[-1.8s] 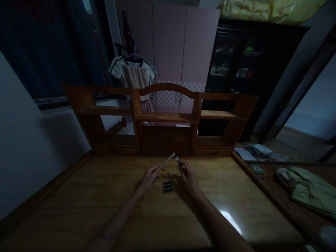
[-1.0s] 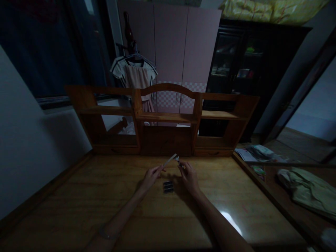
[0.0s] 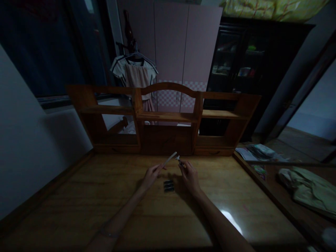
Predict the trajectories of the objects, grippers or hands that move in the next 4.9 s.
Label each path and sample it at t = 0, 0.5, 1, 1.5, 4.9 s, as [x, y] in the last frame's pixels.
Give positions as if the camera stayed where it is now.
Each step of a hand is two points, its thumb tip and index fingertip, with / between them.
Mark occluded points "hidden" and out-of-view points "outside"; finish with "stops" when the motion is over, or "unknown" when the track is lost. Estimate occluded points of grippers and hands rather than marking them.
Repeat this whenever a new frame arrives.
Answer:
white-handled cleaning brush: [164, 165] [164, 165] [162, 164] [164, 166] [145, 195]
silver razor handle: [182, 165] [182, 165] [182, 164] [182, 164] [312, 236]
left hand: [162, 165]/[165, 169] [162, 165]/[165, 169] [160, 164]/[164, 167] [162, 165]/[165, 170] [169, 186]/[169, 182]
right hand: [182, 166]/[179, 162] [182, 166]/[180, 162] [183, 166]/[180, 161] [182, 166]/[180, 162] [269, 189]/[265, 213]

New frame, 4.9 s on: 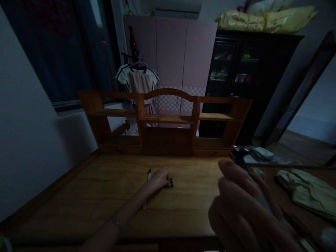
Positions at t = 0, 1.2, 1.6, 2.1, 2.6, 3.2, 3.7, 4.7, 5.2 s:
silver razor handle: [257, 188] [184, 171] [183, 169] [181, 172] [179, 173] stops
dark razor cartridge: [170, 183] [167, 165] [168, 166] [170, 167] [170, 169] stops
left hand: [169, 184]/[169, 180] [167, 163]/[168, 163] [168, 166]/[168, 166] [169, 169]/[171, 163] [170, 170]/[172, 165] stops
right hand: [236, 164]/[232, 179] [182, 162]/[181, 166] [182, 164]/[179, 164] [179, 166]/[177, 176] [176, 170]/[179, 179] [176, 170]/[178, 179] [176, 171]/[178, 180] [175, 173]/[173, 179] [176, 171]/[174, 179]

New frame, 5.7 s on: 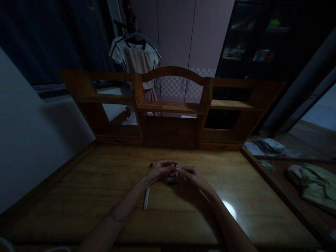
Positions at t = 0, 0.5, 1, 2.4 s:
white-handled cleaning brush: [148, 189] [148, 189] [148, 189] [205, 194]
silver razor handle: [185, 174] [185, 174] [184, 172] [255, 188]
dark razor cartridge: [175, 167] [175, 167] [174, 167] [246, 173]
left hand: [175, 167]/[178, 163] [175, 165]/[177, 163] [174, 165]/[176, 164] [204, 195]/[204, 193]
right hand: [181, 170]/[181, 177] [180, 169]/[181, 177] [180, 170]/[181, 176] [247, 178]/[248, 180]

